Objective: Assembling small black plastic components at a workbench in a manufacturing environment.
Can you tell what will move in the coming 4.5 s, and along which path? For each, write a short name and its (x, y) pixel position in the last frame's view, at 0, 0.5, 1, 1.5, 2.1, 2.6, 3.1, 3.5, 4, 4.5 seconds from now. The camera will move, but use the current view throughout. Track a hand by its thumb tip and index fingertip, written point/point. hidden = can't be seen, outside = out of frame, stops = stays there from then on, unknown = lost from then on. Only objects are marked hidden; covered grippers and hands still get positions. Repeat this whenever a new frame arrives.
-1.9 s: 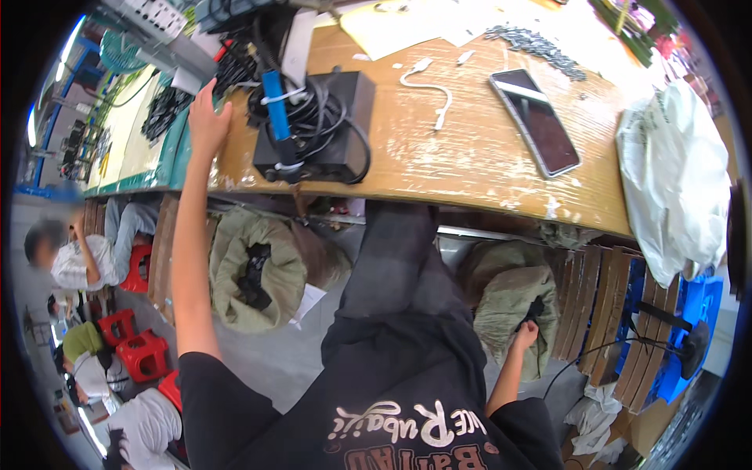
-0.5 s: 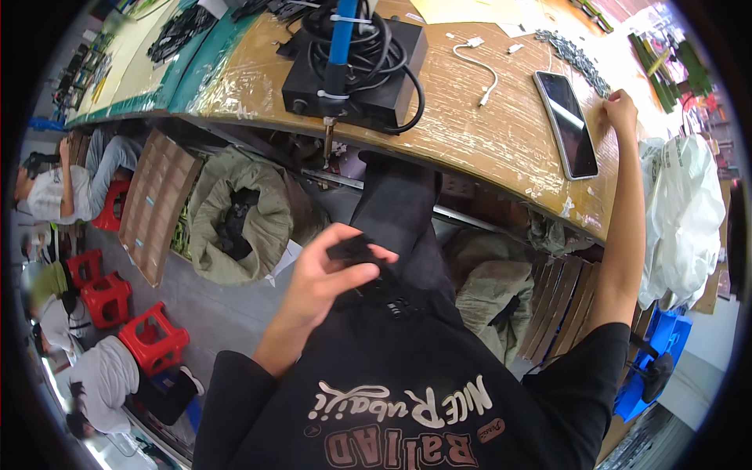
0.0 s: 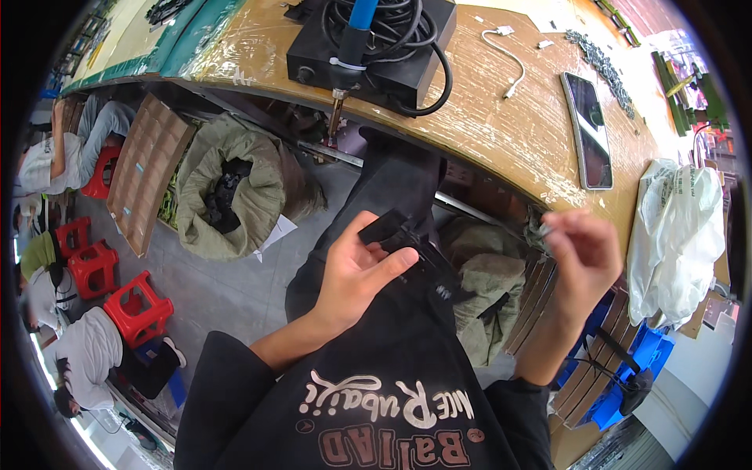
black plastic toy chassis: (417, 258) (409, 250) (404, 261) (414, 291) (351, 288) (341, 212) (343, 213) (341, 211) (345, 207) (339, 203)
small gray pin: (544, 230) (475, 263) (469, 261) (482, 265) hidden hidden hidden hidden hidden hidden
left hand: (410, 258)/(400, 234) (393, 252)/(359, 234) (386, 267)/(352, 248) (385, 296)/(404, 221) (372, 273)/(399, 254) (343, 183)/(340, 162) (345, 183)/(345, 160) (344, 182)/(340, 156) (346, 182)/(341, 154) (343, 177)/(341, 150)
right hand: (548, 235)/(568, 221) (476, 273)/(501, 257) (472, 267)/(490, 258) (485, 261)/(487, 251) (412, 246)/(409, 236) (375, 261)/(371, 227) (373, 263)/(370, 226) (369, 263)/(369, 222) (370, 258)/(371, 219) (364, 257)/(366, 215)

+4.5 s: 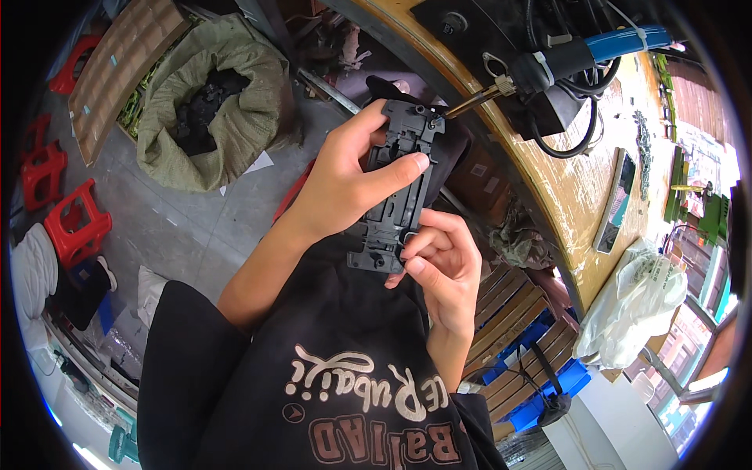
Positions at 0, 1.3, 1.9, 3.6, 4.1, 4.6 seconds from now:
black plastic toy chassis: (396, 190) (424, 243) (445, 301) hidden hidden hidden
black plastic toy chassis: hidden hidden hidden outside outside (498, 270)
left hand: (419, 165)/(422, 127) (407, 225)/(398, 201) outside unknown
right hand: (408, 263)/(418, 212) (428, 261)/(430, 250) (451, 302)/(451, 307) (628, 137)/(628, 137) (647, 233)/(651, 221) (547, 266)/(562, 256)

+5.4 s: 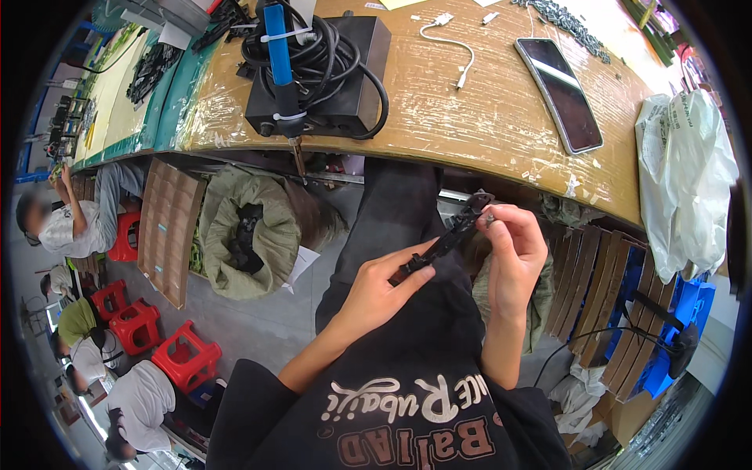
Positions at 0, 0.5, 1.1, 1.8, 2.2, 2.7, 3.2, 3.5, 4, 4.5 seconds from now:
black plastic toy chassis: (444, 242) (437, 262) (442, 280) (429, 284) (429, 283) (424, 282) (436, 292) (414, 327) (331, 304) (330, 242)
small gray pin: (489, 219) (509, 221) (513, 255) (490, 261) (486, 255) (477, 251) (488, 248) hidden hidden hidden
left hand: (428, 270)/(430, 252) (412, 289)/(413, 285) (412, 308)/(408, 304) (398, 307)/(397, 300) (400, 307)/(397, 298) (394, 306)/(392, 296) (405, 338)/(414, 313) (421, 298)/(447, 294) (334, 285)/(370, 283) (318, 215)/(316, 200)
right hand: (490, 226)/(493, 211) (502, 226)/(506, 206) (521, 259)/(525, 249) (492, 264)/(503, 256) (488, 260)/(500, 248) (482, 253)/(492, 245) (490, 251)/(508, 242) (446, 277)/(472, 268) (376, 276)/(380, 256) (364, 281)/(358, 253)

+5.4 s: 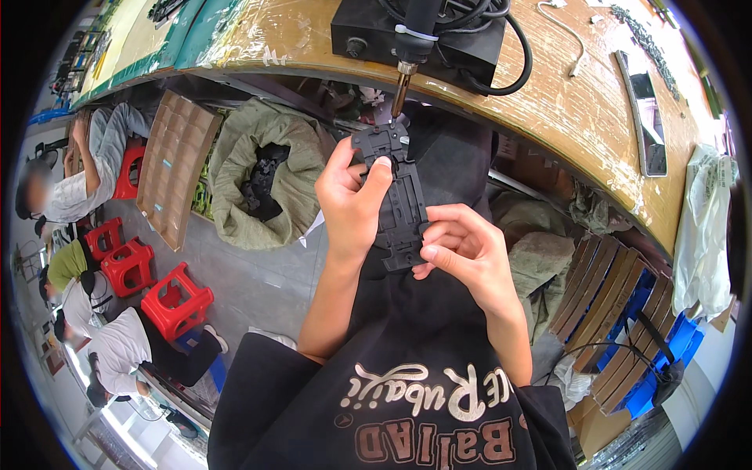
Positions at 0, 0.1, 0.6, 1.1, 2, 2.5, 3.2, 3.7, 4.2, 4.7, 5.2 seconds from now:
black plastic toy chassis: (396, 200) (396, 200) (395, 193) (394, 195) (404, 207) (394, 201) (395, 198) (391, 198) (423, 235) (448, 246) (398, 211)
small gray pin: hidden hidden hidden hidden hidden hidden hidden hidden (430, 167) (461, 180) hidden
left hand: (386, 158)/(380, 139) (386, 160)/(380, 141) (385, 151)/(379, 131) (383, 150)/(380, 132) (393, 169)/(391, 151) (382, 159)/(382, 160) (384, 154)/(378, 170) (383, 150)/(389, 156) (418, 206)/(422, 186) (453, 222)/(454, 197) (390, 180)/(391, 165)
right hand: (428, 251)/(427, 217) (427, 251)/(426, 217) (426, 243)/(425, 209) (425, 247)/(423, 213) (435, 255)/(432, 223) (429, 250)/(424, 216) (430, 249)/(427, 213) (428, 248)/(426, 213) (443, 292)/(448, 256) (459, 303)/(463, 269) (426, 265)/(425, 231)

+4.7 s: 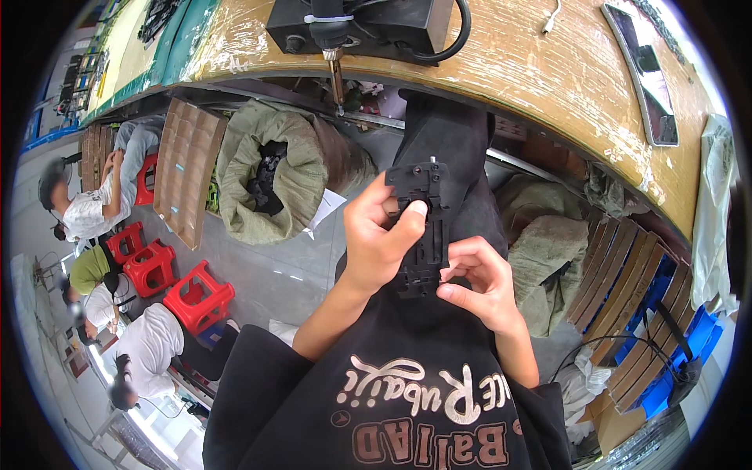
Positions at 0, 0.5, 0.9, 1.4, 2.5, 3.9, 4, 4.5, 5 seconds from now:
black plastic toy chassis: (422, 233) (369, 199) (365, 185) (367, 180) (407, 206) (554, 275) (548, 282) hidden hidden
left hand: (422, 206)/(424, 179) (359, 167)/(359, 153) (357, 150)/(358, 135) (358, 143)/(357, 126) (406, 180)/(408, 146) (320, 155)/(324, 150) (315, 152)/(319, 150) (267, 186)/(267, 186) (274, 171)/(272, 173)
right hand: (440, 293)/(445, 256) (401, 253)/(400, 218) unknown

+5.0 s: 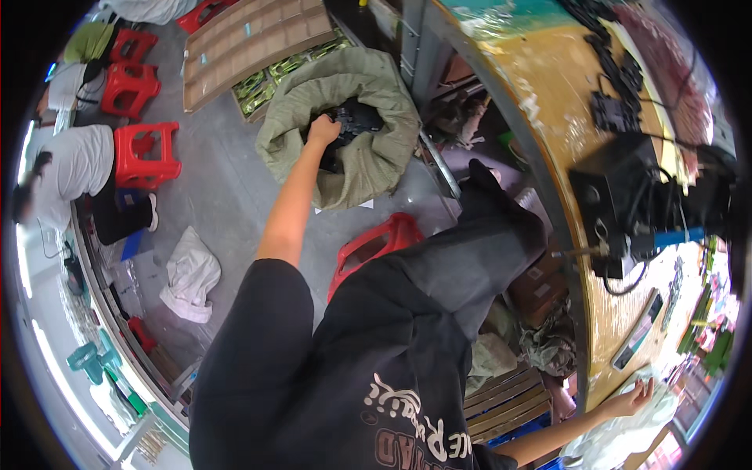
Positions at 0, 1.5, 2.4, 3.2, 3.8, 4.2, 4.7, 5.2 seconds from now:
bunch of black plastic chassis: (353, 120) (348, 127) (349, 126) (292, 104) outside outside outside (575, 34)
left hand: (337, 124)/(330, 122) (353, 125)/(335, 136) (376, 148)/(357, 143) (304, 94)/(271, 99) outside outside outside outside/(563, 3)
right hand: (643, 388)/(650, 381) (639, 368)/(642, 363) (639, 363)/(645, 356) (637, 358)/(644, 352) stops

